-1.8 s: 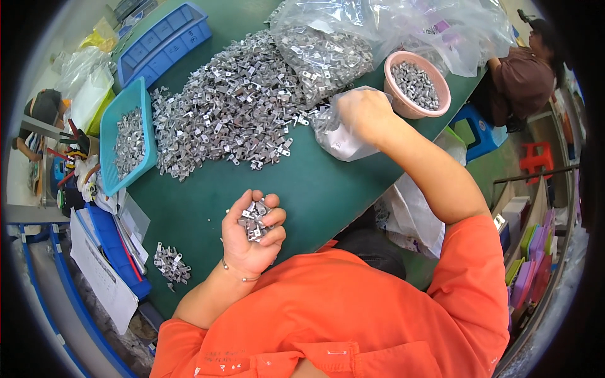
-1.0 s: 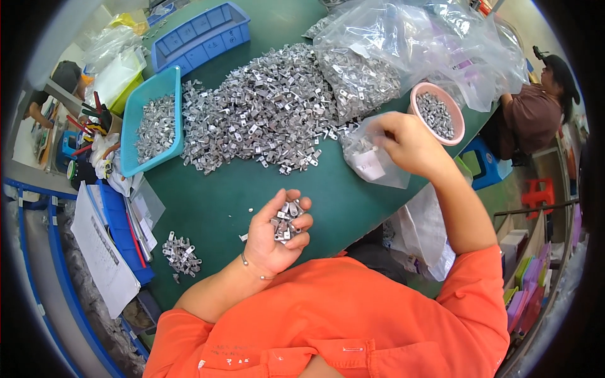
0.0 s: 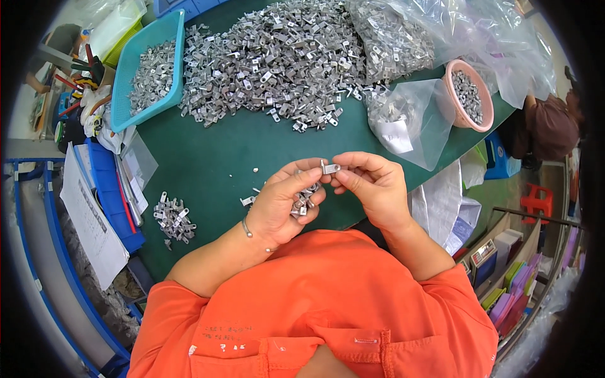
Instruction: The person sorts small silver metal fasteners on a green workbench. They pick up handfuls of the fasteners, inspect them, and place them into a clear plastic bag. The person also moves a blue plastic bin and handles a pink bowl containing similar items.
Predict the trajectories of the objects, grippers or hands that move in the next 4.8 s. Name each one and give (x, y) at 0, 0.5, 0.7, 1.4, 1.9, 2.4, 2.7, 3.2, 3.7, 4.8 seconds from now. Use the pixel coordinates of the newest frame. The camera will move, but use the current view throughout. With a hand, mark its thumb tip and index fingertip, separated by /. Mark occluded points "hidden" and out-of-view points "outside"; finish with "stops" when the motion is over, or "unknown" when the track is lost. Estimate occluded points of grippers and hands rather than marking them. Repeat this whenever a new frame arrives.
small clear plastic bag of fasteners with white label: (408, 122) (408, 122) (408, 122) (408, 122) (409, 125) (414, 130) (403, 125) (401, 125) (413, 105) (421, 132)
handful of silver metal fasteners: (303, 199) (304, 203) (304, 204) (302, 199) (310, 199) (311, 201) (315, 199) (312, 180) (344, 147) (358, 165)
left hand: (315, 168)/(325, 165) (317, 172)/(325, 171) (318, 174)/(322, 173) (311, 172)/(322, 172) (322, 174)/(332, 172) (326, 174)/(334, 172) (328, 174)/(335, 173) (327, 154)/(327, 150) (355, 150)/(357, 148) (357, 185)/(365, 175)
right hand: (340, 173)/(334, 158) (339, 172)/(331, 160) (338, 171)/(329, 162) (393, 191)/(405, 182) (409, 165)/(425, 150) (431, 176)/(447, 169) (397, 166)/(403, 136) (430, 170)/(456, 121) (422, 113)/(415, 111) (430, 145)/(439, 127)

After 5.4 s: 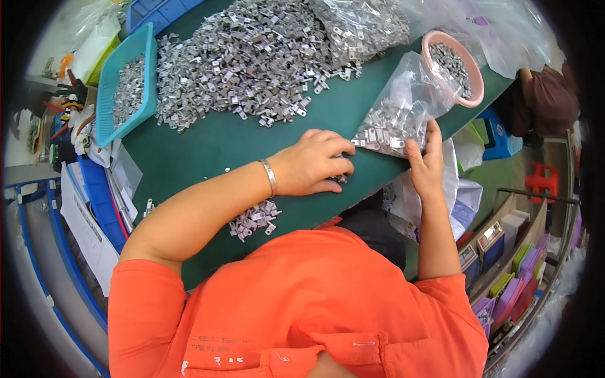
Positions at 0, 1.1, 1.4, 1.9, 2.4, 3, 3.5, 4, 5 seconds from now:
small clear plastic bag of fasteners with white label: (403, 111) (399, 114) (401, 116) (407, 140) (421, 141) (438, 103) (412, 107) (394, 103) (399, 107)
handful of silver metal fasteners: (340, 170) (327, 160) stops
left hand: (334, 189)/(349, 170) (282, 118)/(292, 110) (281, 122)/(294, 111) (284, 123)/(293, 111) (394, 147)/(396, 127) (410, 93)/(404, 61) (381, 106)/(376, 81) (394, 125)/(396, 97) (316, 136)/(319, 113)
right hand: (406, 138)/(425, 117) (438, 88)/(444, 80) (445, 107)/(449, 105) (418, 191)/(408, 171) (433, 145)/(444, 131) (480, 81)/(476, 75) (458, 94)/(464, 81) (395, 126)/(400, 105) (431, 115)/(425, 108)

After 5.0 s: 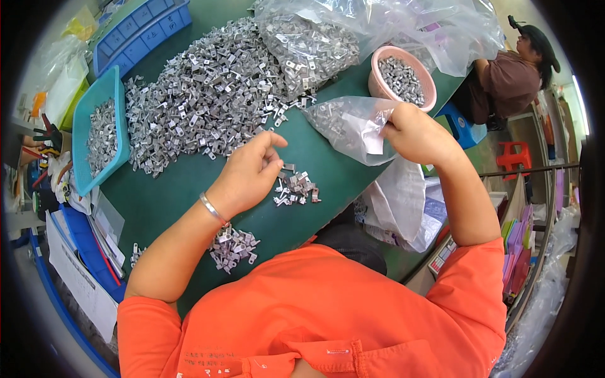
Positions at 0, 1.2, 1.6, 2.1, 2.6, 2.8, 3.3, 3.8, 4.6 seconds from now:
small clear plastic bag of fasteners with white label: (354, 128) (357, 127) (369, 125) (352, 130) (354, 132) (353, 129) (347, 128) (340, 113) (329, 109)
handful of silver metal fasteners: (296, 186) hidden hidden hidden (331, 203) (372, 196) (408, 165) (388, 143) (380, 101)
left hand: (281, 167)/(281, 145) (272, 160)/(271, 151) (358, 141)/(343, 105) (327, 134)/(320, 117) (322, 125)/(322, 111) (323, 127)/(325, 110) (336, 128)/(340, 117) (343, 124)/(345, 110) (363, 108)/(370, 84)
right hand: (385, 129)/(379, 124) (276, 197)/(282, 192) (275, 203)/(265, 182) (279, 199)/(268, 189) (325, 169)/(315, 179) (374, 154)/(368, 162) (419, 118)/(419, 115) (398, 110)/(394, 103) (386, 77)/(383, 80)

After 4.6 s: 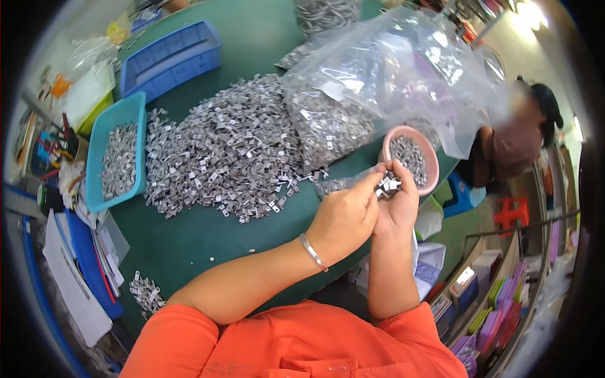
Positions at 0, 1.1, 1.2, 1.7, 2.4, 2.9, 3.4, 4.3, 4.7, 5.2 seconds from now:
small clear plastic bag of fasteners with white label: (340, 186) (362, 199) stops
single silver metal fastener: hidden hidden hidden hidden hidden hidden (453, 129) (426, 170) (332, 205) (292, 214)
left hand: (372, 195)/(381, 173) (252, 167)/(242, 136) (252, 167)/(241, 136) (253, 167)/(243, 135) (255, 166)/(244, 135) (250, 165)/(239, 133) (243, 164)/(234, 133) (243, 163)/(234, 132) (301, 215)/(296, 175) (286, 220)/(289, 202)
right hand: (397, 163)/(393, 166) (380, 86)/(367, 77) (362, 87)/(354, 85) (337, 114)/(332, 114) (364, 97)/(364, 97) (381, 109)/(380, 102) (461, 135)/(458, 125) (436, 173)/(433, 163) (352, 202)/(342, 191) (303, 212)/(292, 204)

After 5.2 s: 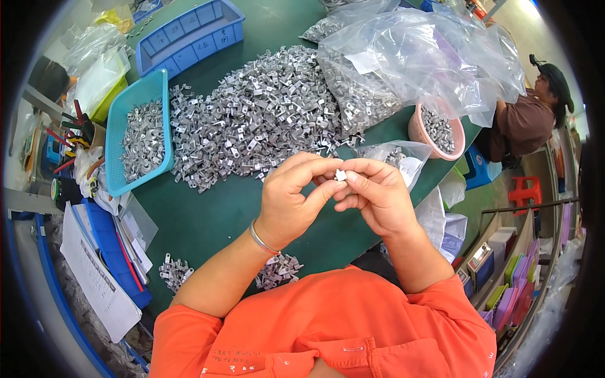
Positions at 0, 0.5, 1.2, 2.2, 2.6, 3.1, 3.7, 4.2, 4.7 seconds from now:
single silver metal fastener: (340, 175) (296, 158) (237, 159) (159, 139) (173, 147) (242, 172) (258, 185) hidden hidden
left hand: (334, 181)/(338, 162) (293, 169)/(291, 145) (234, 170)/(229, 145) (162, 156)/(150, 135) (171, 159)/(152, 143) (237, 181)/(232, 170) (238, 189)/(240, 184) (143, 161)/(136, 150) (254, 207)/(258, 198)
right hand: (351, 172)/(339, 165) (311, 168)/(304, 151) (248, 172)/(244, 159) (261, 176)/(256, 169) (253, 176)/(248, 168) (249, 179)/(245, 167) (291, 216)/(285, 208) (346, 222)/(344, 217) (321, 200)/(306, 187)

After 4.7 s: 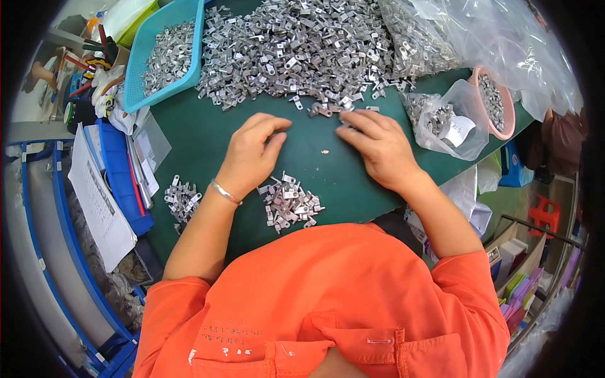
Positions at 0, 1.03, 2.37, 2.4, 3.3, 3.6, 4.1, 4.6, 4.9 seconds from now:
larger handful of silver metal fasteners: (289, 202) (287, 202) (291, 206) (291, 205) (304, 197) (306, 205) (320, 173) (341, 160) (380, 188)
left hand: (281, 133)/(288, 124) (290, 226)/(275, 185) (292, 206)/(285, 192) (292, 205)/(284, 191) (265, 178)/(263, 173) (268, 174)/(266, 172) (262, 179)/(259, 174) (253, 185)/(249, 180) (246, 185)/(242, 179)
right hand: (358, 141)/(343, 122) (293, 235)/(295, 162) (294, 207)/(284, 187) (294, 206)/(285, 188) (300, 197)/(295, 192) (305, 207)/(300, 202) (301, 160)/(305, 155) (350, 121)/(341, 135) (395, 154)/(380, 161)

